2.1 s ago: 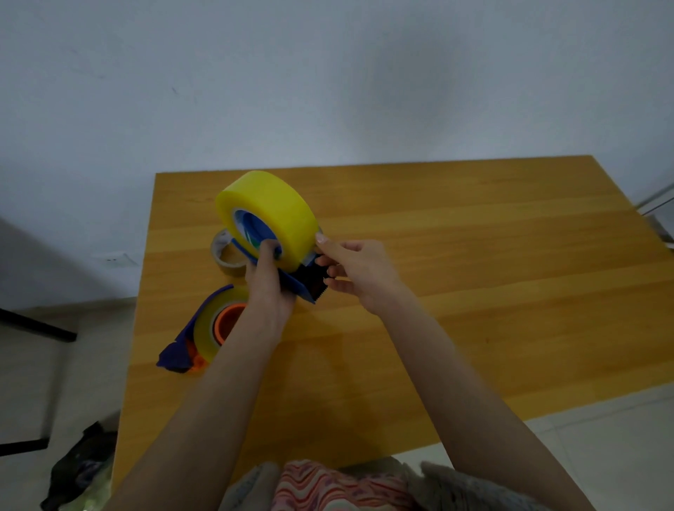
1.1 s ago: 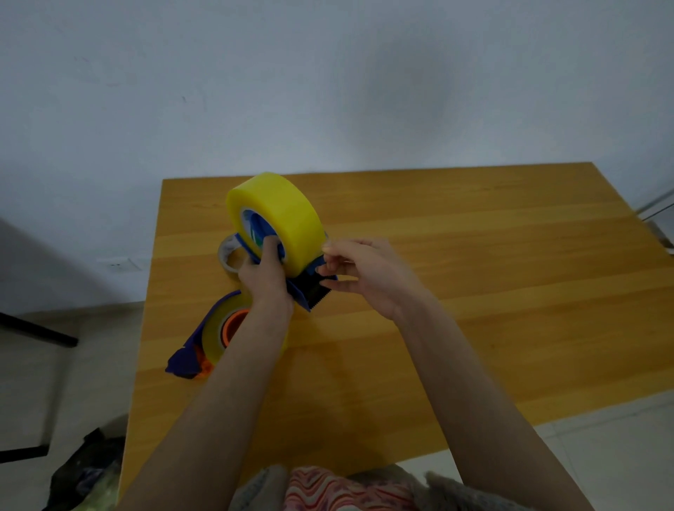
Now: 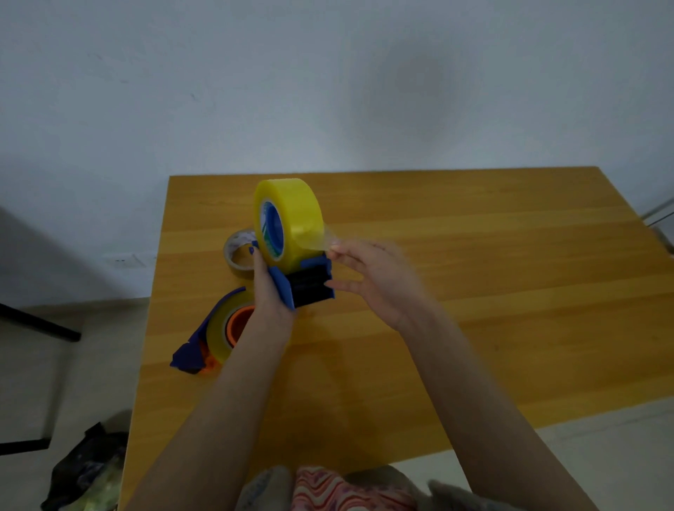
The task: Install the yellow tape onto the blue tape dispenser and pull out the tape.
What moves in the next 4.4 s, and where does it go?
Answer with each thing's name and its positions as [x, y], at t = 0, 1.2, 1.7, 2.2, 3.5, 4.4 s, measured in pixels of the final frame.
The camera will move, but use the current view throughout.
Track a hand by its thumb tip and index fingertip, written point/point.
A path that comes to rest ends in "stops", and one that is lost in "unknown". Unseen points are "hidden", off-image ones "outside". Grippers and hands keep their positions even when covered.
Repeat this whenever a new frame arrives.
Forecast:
blue tape dispenser with yellow tape roll: [291, 238] [287, 216] [289, 216] [275, 215] [302, 257] [266, 222]
left hand: [259, 245]/[295, 238] [261, 225]/[292, 216] [261, 226]/[294, 219] [279, 217]/[316, 219] [297, 254]/[322, 259] [249, 242]/[274, 237]
right hand: [329, 246]/[329, 259] [331, 266]/[341, 280] [330, 257]/[337, 272] [325, 263]/[334, 280] [318, 180]/[310, 181] [324, 269]/[333, 283]

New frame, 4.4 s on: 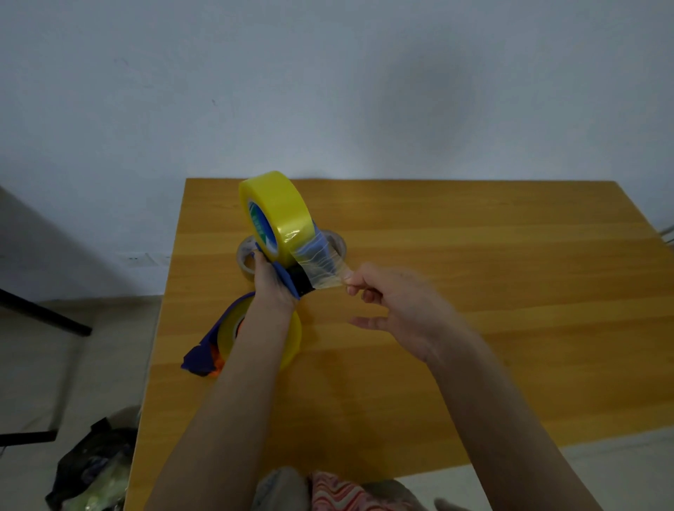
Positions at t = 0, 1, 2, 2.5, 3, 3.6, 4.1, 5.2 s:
blue tape dispenser with yellow tape roll: [280, 229] [303, 256] [273, 248] [265, 235] [234, 217] [237, 214] [243, 208] [215, 202]
left hand: [263, 248]/[288, 243] [294, 256]/[317, 260] [271, 251]/[282, 249] [225, 240]/[266, 227] [206, 234]/[240, 215] [224, 230]/[252, 215] [227, 229]/[255, 210] [208, 224]/[241, 209]
right hand: [341, 280]/[350, 295] [336, 228]/[346, 240] [405, 218]/[417, 225] [369, 272]/[391, 286] [361, 288]/[375, 305] [352, 307]/[346, 325] [342, 313]/[339, 332] [346, 284]/[335, 292]

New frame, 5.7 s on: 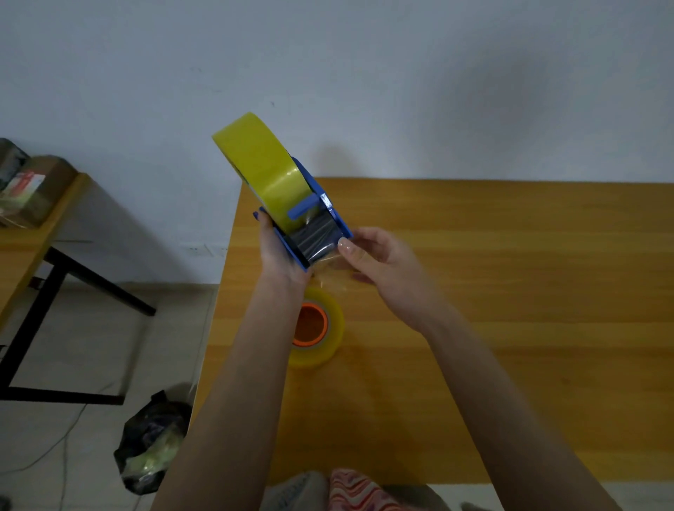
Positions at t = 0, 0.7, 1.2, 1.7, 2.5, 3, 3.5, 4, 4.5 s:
blue tape dispenser with yellow tape roll: [277, 189] [312, 194] [314, 180] [373, 228] [437, 299] [416, 309] [416, 311] [425, 311] [431, 309]
torn strip of clear tape: hidden hidden [397, 271] [492, 196] [514, 273] [509, 274] [510, 289] [510, 277] [468, 221]
left hand: [273, 204]/[305, 198] [304, 211]/[336, 203] [313, 208]/[337, 199] [364, 231]/[399, 240] [414, 288]/[424, 296] [400, 295]/[397, 299] [403, 290]/[389, 281] [410, 299]/[400, 278] [422, 260]/[413, 229]
right hand: [340, 241]/[338, 233] [370, 262]/[367, 272] [398, 257]/[395, 256] [440, 216]/[494, 186] [476, 271]/[518, 261] [473, 282]/[506, 268] [445, 294]/[508, 280] [453, 290]/[501, 272] [470, 244]/[470, 228]

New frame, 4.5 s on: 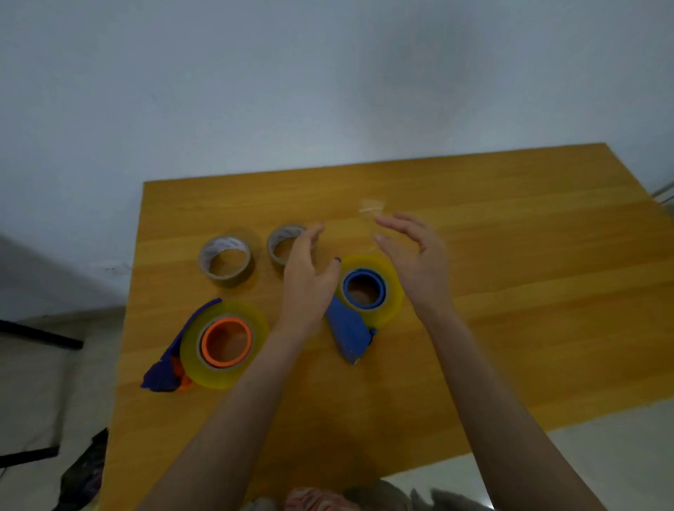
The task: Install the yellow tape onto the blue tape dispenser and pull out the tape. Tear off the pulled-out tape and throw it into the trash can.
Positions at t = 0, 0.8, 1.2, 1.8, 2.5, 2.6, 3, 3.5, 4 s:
torn strip of clear tape: [372, 209] [267, 262] [281, 262] [271, 284] [204, 320] [207, 330] [83, 428] outside hidden
left hand: [335, 255]/[322, 222] [258, 270]/[235, 245] [262, 278]/[257, 257] [233, 282]/[231, 279] [169, 319]/[177, 314] [171, 330]/[175, 327] [63, 434]/[48, 441] outside outside
right hand: [377, 233]/[375, 216] [275, 275]/[271, 256] [278, 258]/[305, 239] [269, 276]/[271, 258] [257, 286]/[268, 265] [219, 316]/[232, 283] [84, 437]/[94, 410] outside outside

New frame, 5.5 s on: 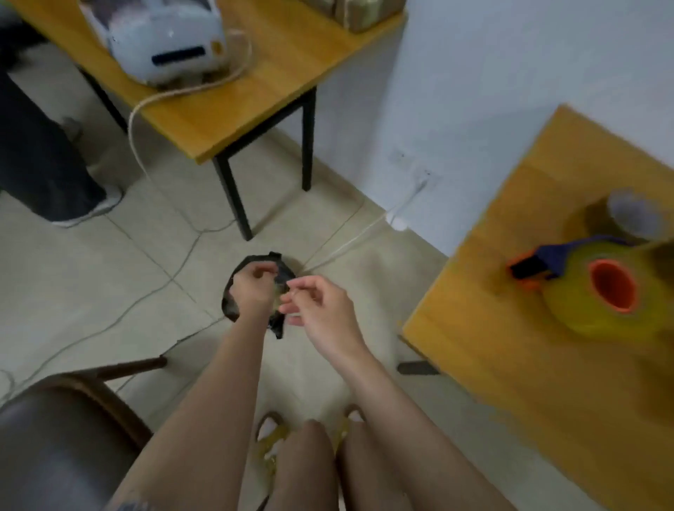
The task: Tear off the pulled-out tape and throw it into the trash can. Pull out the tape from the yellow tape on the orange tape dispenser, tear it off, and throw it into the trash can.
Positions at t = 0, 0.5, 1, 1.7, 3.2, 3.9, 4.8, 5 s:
orange and navy tape dispenser with yellow tape roll: [595, 287] [595, 287] [595, 287] [584, 286] [655, 296] outside [661, 300] [658, 302]
left hand: [265, 277]/[278, 267] [484, 210]/[505, 203] [641, 275]/[651, 265] [609, 272]/[594, 228] [665, 235]/[664, 227] outside outside outside
right hand: [295, 290]/[286, 285] [574, 285]/[564, 276] outside [641, 305]/[624, 308] outside outside outside outside

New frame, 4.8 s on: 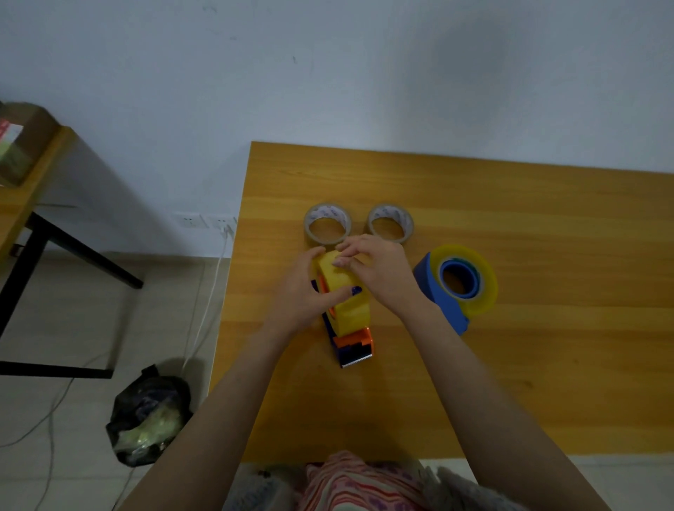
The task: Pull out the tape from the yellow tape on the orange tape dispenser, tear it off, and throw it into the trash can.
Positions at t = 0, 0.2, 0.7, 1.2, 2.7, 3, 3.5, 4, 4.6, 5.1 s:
left hand: [352, 286]/[325, 244] [356, 289]/[327, 246] [351, 287]/[312, 253] [353, 315]/[338, 281] [368, 323]/[340, 288] [367, 322]/[337, 285] [370, 327]/[339, 288] [370, 324]/[336, 283] [357, 336]/[343, 297] [347, 278]/[354, 291]
right hand: [335, 259]/[336, 258] [337, 247]/[339, 252] [335, 219]/[337, 230] [331, 221]/[334, 230] [380, 272]/[376, 280] [382, 267]/[376, 274] [391, 312]/[388, 313] [413, 302]/[403, 307] [441, 377]/[433, 377] [399, 398]/[420, 398]

